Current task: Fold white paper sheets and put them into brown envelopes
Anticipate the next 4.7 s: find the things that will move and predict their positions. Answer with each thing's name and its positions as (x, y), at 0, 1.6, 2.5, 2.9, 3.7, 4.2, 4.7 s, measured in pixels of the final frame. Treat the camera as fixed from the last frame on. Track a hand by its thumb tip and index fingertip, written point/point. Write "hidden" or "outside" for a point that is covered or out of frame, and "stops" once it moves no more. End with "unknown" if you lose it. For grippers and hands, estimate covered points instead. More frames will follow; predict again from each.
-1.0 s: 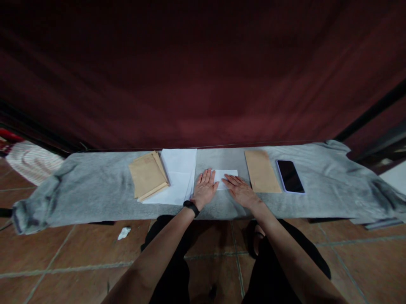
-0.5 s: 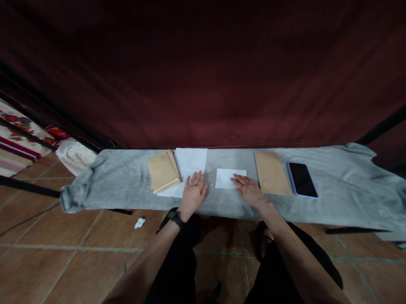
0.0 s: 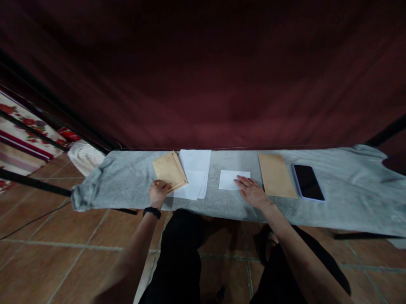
brown envelope: (169, 171) (193, 155) (189, 161) stops
left hand: (171, 185)/(162, 183) (199, 166)/(191, 168) (199, 174)/(197, 174) (227, 188)/(234, 179) (232, 190)/(234, 181) (231, 190)/(234, 181) (233, 186)/(231, 175)
right hand: (243, 190)/(235, 182) (247, 189)/(236, 183) (245, 186)/(236, 182) (244, 187)/(234, 183) (234, 183)/(234, 176) (238, 185)/(238, 175) (238, 185)/(238, 175)

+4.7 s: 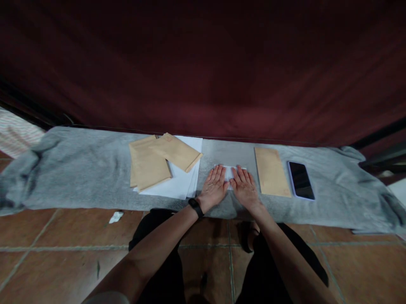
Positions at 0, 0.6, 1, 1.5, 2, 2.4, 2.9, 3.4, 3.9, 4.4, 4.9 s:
folded white paper: (230, 177) (232, 176) (231, 176) (231, 174) (231, 177) (230, 176) (232, 176) (231, 178) (226, 180) (220, 181) (230, 180)
brown envelope: (178, 151) (178, 151) (178, 151) (178, 151) (178, 151) (178, 151) (178, 151) (178, 151) (178, 151) (173, 149) (202, 164)
left hand: (228, 183)/(225, 170) (227, 181)/(229, 168) (223, 178)/(221, 166) (223, 180)/(224, 167) (217, 180)/(214, 167) (216, 173)/(219, 163) (217, 168)/(220, 169) (214, 188)/(223, 189) (219, 189)/(218, 175) (187, 165)/(192, 162) (226, 188)/(226, 170)
right hand: (233, 181)/(233, 170) (236, 182)/(235, 170) (238, 181)/(239, 170) (228, 179)/(228, 169) (238, 182)/(243, 170) (239, 180)/(239, 168) (243, 169)/(238, 170) (246, 181)/(240, 180) (230, 184)/(231, 172) (232, 178)/(231, 168) (224, 174)/(218, 170)

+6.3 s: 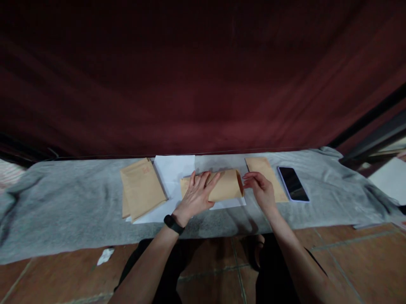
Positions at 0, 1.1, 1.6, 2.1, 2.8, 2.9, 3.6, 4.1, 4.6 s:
folded white paper: (228, 203) (228, 203) (228, 203) (228, 203) (225, 197) (225, 197) (250, 176) (250, 183) (254, 179)
brown envelope: (214, 187) (216, 205) (222, 196) (215, 192) (202, 183) (202, 182) (198, 181) (199, 181) (203, 185)
left hand: (213, 200)/(218, 174) (222, 216)/(239, 197) (218, 211)/(232, 191) (207, 201)/(221, 180) (198, 194)/(199, 168) (198, 193)/(199, 168) (197, 191)/(196, 165) (198, 191)/(198, 166) (201, 199)/(204, 172)

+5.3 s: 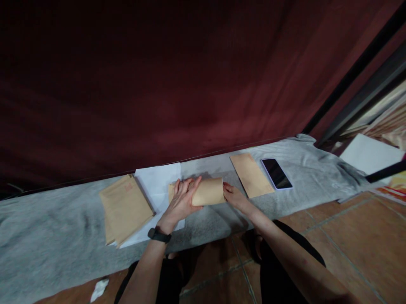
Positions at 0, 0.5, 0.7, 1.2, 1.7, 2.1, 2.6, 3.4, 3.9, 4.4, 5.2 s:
folded white paper: (224, 187) (224, 180) (226, 179) (229, 176) hidden hidden hidden hidden hidden hidden hidden
brown envelope: (199, 193) (201, 191) (201, 190) (205, 187) (208, 176) (205, 177) (207, 184) (207, 185) stops
left hand: (201, 206)/(200, 178) (202, 204)/(200, 176) (203, 204)/(200, 176) (205, 201)/(200, 176) (210, 193)/(209, 194) (205, 193)/(202, 189) (199, 200)/(199, 189) (203, 211)/(207, 200) (205, 205)/(208, 199) (213, 173)/(215, 165) (218, 209)/(218, 194)
right hand: (218, 189)/(215, 193) (222, 185)/(224, 193) (222, 184)/(223, 190) (227, 182)/(228, 178) (227, 183)/(227, 181) (224, 191)/(226, 187) (219, 198)/(212, 190) (216, 208)/(211, 192) (216, 208)/(211, 192) (218, 205)/(214, 189) (223, 196)/(214, 192)

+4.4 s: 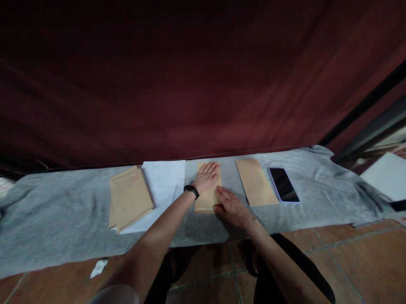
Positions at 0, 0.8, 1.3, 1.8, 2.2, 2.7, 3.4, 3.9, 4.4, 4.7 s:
left hand: (216, 174)/(220, 167) (216, 212)/(218, 197) (220, 229)/(220, 208) (220, 234)/(220, 210) (216, 228)/(219, 211) (202, 212)/(207, 210) (204, 220)/(210, 208) (200, 224)/(202, 209) (205, 222)/(206, 208) (199, 214)/(203, 202)
right hand: (217, 208)/(215, 191) (223, 200)/(215, 194) (213, 196)/(211, 184) (208, 178)/(208, 168) (212, 193)/(210, 182) (220, 215)/(216, 208) (209, 228)/(207, 212) (221, 224)/(217, 211) (216, 222)/(213, 207) (214, 217)/(214, 207)

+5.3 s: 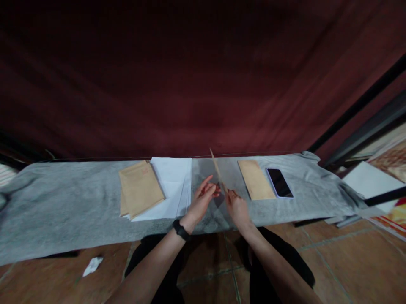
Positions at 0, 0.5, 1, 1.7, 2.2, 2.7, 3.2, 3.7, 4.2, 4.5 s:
brown envelope: (218, 172) (221, 181) (214, 182) stops
left hand: (213, 188)/(212, 178) (218, 198)/(211, 182) (207, 199)/(210, 184) (221, 180)/(221, 172) (223, 180)/(225, 172) (226, 212)/(226, 198) (218, 222)/(217, 206) (220, 221)/(216, 204) (225, 217)/(224, 200) (227, 219)/(224, 201)
right hand: (226, 194)/(223, 195) (223, 200)/(220, 202) (222, 205)/(220, 192) (221, 208)/(220, 194) (227, 203)/(220, 196) (229, 198)/(223, 192) (225, 214)/(225, 198) (219, 217)/(217, 201) (224, 213)/(223, 198) (225, 208)/(224, 196)

